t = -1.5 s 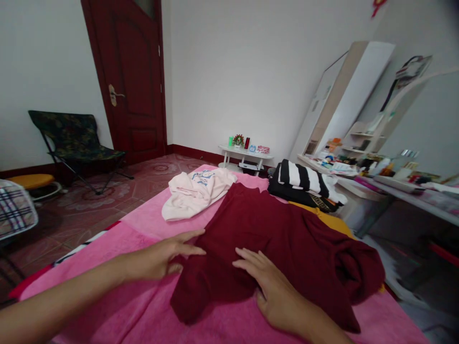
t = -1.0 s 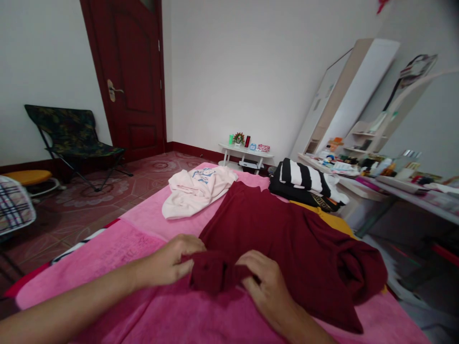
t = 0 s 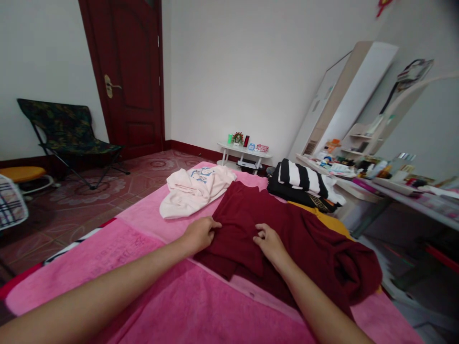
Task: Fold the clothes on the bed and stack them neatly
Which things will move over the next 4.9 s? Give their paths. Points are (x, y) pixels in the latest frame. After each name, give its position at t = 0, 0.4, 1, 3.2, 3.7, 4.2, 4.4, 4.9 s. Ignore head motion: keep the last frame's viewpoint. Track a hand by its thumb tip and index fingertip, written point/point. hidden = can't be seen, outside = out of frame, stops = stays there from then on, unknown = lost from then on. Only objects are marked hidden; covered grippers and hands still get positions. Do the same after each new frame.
maroon sweater: (276, 239) (275, 235) (277, 239) (275, 244) (276, 243) (274, 236) (252, 230) (247, 228)
left hand: (212, 231)/(225, 226) (234, 213)/(228, 213) (240, 220)/(246, 216) (247, 238)/(251, 226) (245, 237)/(248, 228) (244, 237)/(248, 227) (242, 234)/(244, 226) (242, 239)/(245, 241)
right hand: (254, 232)/(254, 226) (244, 218)/(246, 216) (249, 219)/(246, 205) (326, 244)/(325, 233) unknown

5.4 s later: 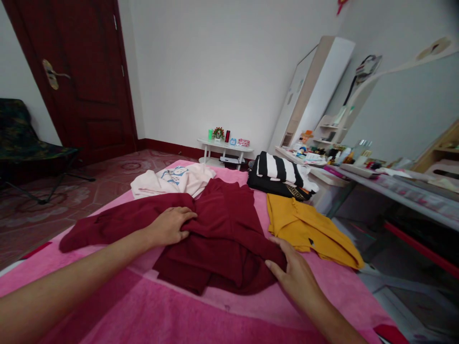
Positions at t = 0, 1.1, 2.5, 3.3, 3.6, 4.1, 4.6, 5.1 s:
left hand: (186, 231)/(199, 217) (233, 146)/(237, 148) (255, 233)/(258, 212) (239, 213)/(244, 204) (237, 197)/(239, 190) (233, 197)/(237, 191) (206, 249)/(221, 245) (205, 252)/(211, 260)
right hand: (271, 259)/(267, 239) (263, 311)/(247, 297) (254, 188)/(254, 190) (244, 222)/(241, 210) (242, 222)/(242, 211) (241, 222)/(243, 211) (240, 243)/(237, 237) (230, 284)/(222, 283)

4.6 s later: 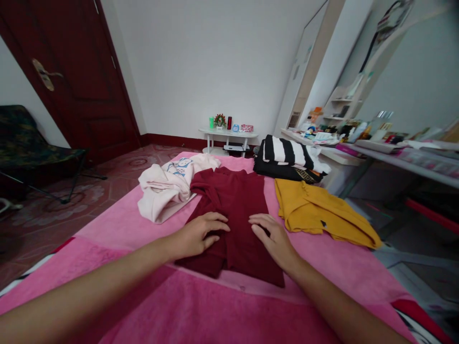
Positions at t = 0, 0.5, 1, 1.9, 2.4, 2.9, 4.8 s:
left hand: (218, 236)/(232, 232) (217, 239)/(224, 246) (198, 181)/(202, 175) (205, 166)/(203, 167) (247, 221)/(247, 222) (226, 199)/(223, 189) (244, 203)/(244, 194)
right hand: (252, 228)/(248, 223) (244, 268)/(237, 267) (234, 216)/(234, 203) (232, 197)/(234, 189) (265, 185)/(258, 186) (249, 199)/(256, 192) unknown

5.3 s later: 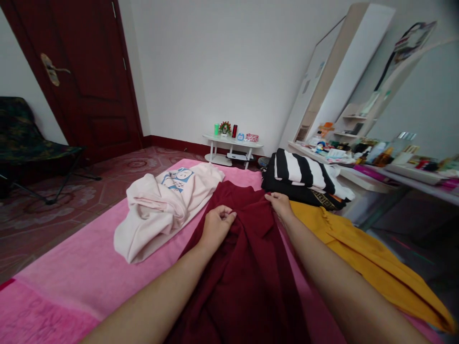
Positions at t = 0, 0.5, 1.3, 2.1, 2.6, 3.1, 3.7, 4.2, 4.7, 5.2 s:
maroon sweater: (238, 263) (237, 258) (237, 265) (239, 267) (239, 274) (238, 274) (237, 267) (234, 264) (233, 259) (234, 259)
left hand: (236, 214)/(234, 218) (229, 219)/(231, 211) (232, 216)/(225, 227) (228, 240)/(235, 240) (213, 229)/(217, 226) (226, 235)/(224, 226) (213, 229)/(213, 226) (207, 249)/(211, 232) (219, 225)/(216, 224) (216, 223)/(217, 222)

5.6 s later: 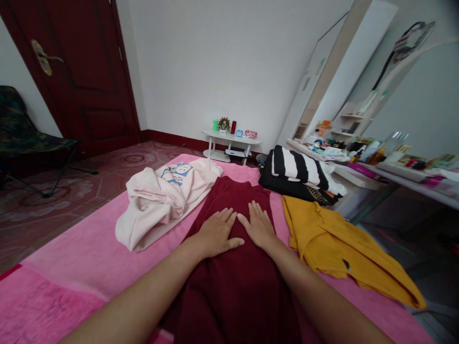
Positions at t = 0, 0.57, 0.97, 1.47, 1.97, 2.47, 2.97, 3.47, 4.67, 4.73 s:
maroon sweater: (235, 248) (234, 251) (233, 253) (228, 284) (229, 286) (236, 311) (236, 258) (236, 264) stops
left hand: (244, 242)/(239, 215) (244, 242)/(239, 214) (243, 246)/(237, 216) (157, 337)/(202, 303) unknown
right hand: (241, 213)/(249, 201) (250, 197)/(260, 190) (254, 221)/(259, 209) outside/(253, 334) outside outside (262, 268)/(264, 246) (267, 283)/(262, 280) (250, 270)/(258, 246) (246, 257)/(252, 235)

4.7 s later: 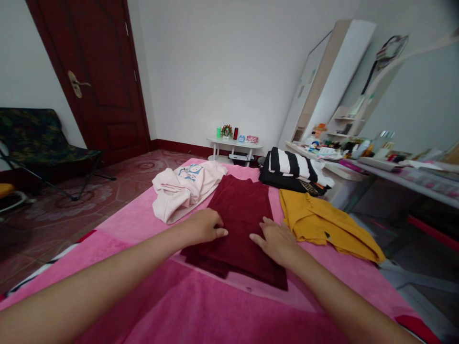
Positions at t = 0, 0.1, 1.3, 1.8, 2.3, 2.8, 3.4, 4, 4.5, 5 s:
maroon sweater: (240, 227) (241, 228) (241, 230) (241, 230) (240, 230) (241, 231) (240, 229) (239, 226) (239, 251) (243, 203)
left hand: (230, 234)/(231, 225) (235, 221)/(238, 217) (252, 205)/(253, 202) (249, 204)/(253, 204) (245, 202)/(250, 200) (245, 202)/(251, 201) (247, 202)/(244, 195) (188, 235)/(209, 220) (207, 258)/(216, 261) (223, 185)/(220, 186)
right hand: (249, 233)/(256, 221) (247, 224)/(251, 213) (248, 216)/(253, 208) (258, 189)/(253, 189) (258, 189)/(256, 191) (254, 192)/(255, 187) (254, 217)/(248, 210) (283, 255)/(270, 233) (278, 278)/(264, 275) (265, 195)/(264, 198)

